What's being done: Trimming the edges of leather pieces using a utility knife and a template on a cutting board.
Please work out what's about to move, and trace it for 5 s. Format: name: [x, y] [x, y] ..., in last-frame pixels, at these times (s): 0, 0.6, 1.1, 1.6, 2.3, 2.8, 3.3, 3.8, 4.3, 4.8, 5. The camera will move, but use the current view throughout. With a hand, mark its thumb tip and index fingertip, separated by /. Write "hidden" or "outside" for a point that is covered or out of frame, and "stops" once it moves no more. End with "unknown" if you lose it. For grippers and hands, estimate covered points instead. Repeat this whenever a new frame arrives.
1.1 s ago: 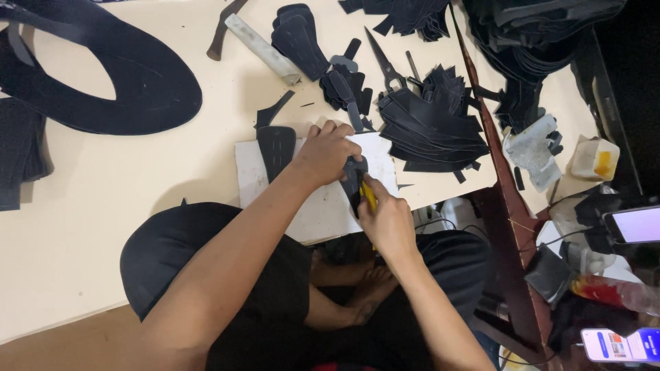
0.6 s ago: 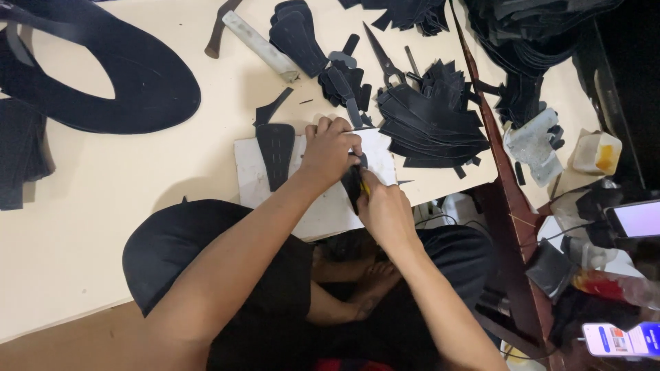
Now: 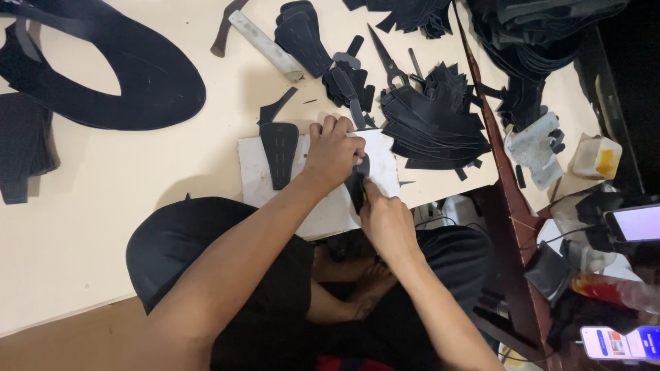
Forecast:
yellow utility knife: [367, 198] [366, 202] [385, 202] [374, 197] [371, 191] [368, 194] [371, 203] [378, 206] [378, 195] [372, 191] [372, 194]
tapered black leather piece: [357, 179] [359, 177] [364, 168] stops
left hand: [359, 160]/[356, 157] [352, 170]/[353, 144] [355, 158]/[363, 132] [352, 170]/[364, 151] [358, 162]/[362, 152] [359, 162]/[361, 152] [359, 163]/[362, 152] [357, 173]/[364, 153] [354, 177]/[364, 153] [361, 163]/[362, 152] [361, 162]/[360, 152]
right hand: [369, 207]/[367, 184] [366, 207]/[367, 183] [379, 208]/[383, 181] [372, 204]/[370, 181] [370, 200]/[365, 181] [373, 205]/[368, 182] [373, 210]/[368, 184] [372, 209]/[368, 185] [377, 203]/[373, 176] stops

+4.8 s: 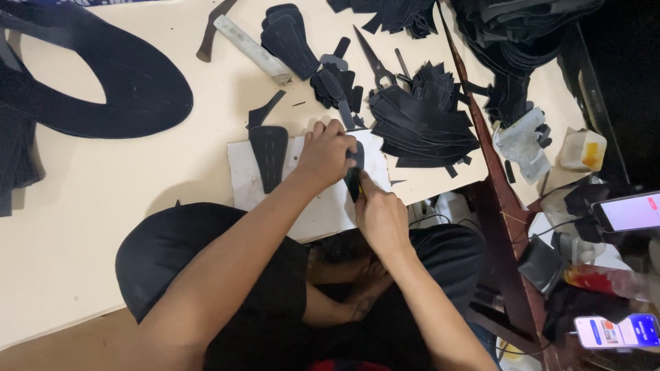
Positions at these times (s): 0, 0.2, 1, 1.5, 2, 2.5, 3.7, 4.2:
yellow utility knife: [363, 192] [363, 195] [365, 204] [394, 207] [415, 194] [413, 202] [394, 212] [367, 208]
tapered black leather piece: [355, 168] [355, 169] [356, 170] [357, 172] [392, 160] [394, 169] [355, 170] [357, 167]
left hand: [351, 164]/[352, 153] [351, 163]/[350, 153] [353, 161]/[350, 152] [361, 165]/[352, 148] [389, 175]/[383, 172] [400, 182]/[404, 178] [346, 173]/[350, 131] [346, 181]/[357, 163]
right hand: [365, 200]/[362, 176] [365, 203]/[363, 177] [367, 210]/[364, 184] [393, 200]/[399, 177] [398, 173]/[407, 164] [409, 178]/[410, 157] [383, 208]/[390, 190] [365, 216]/[366, 204]

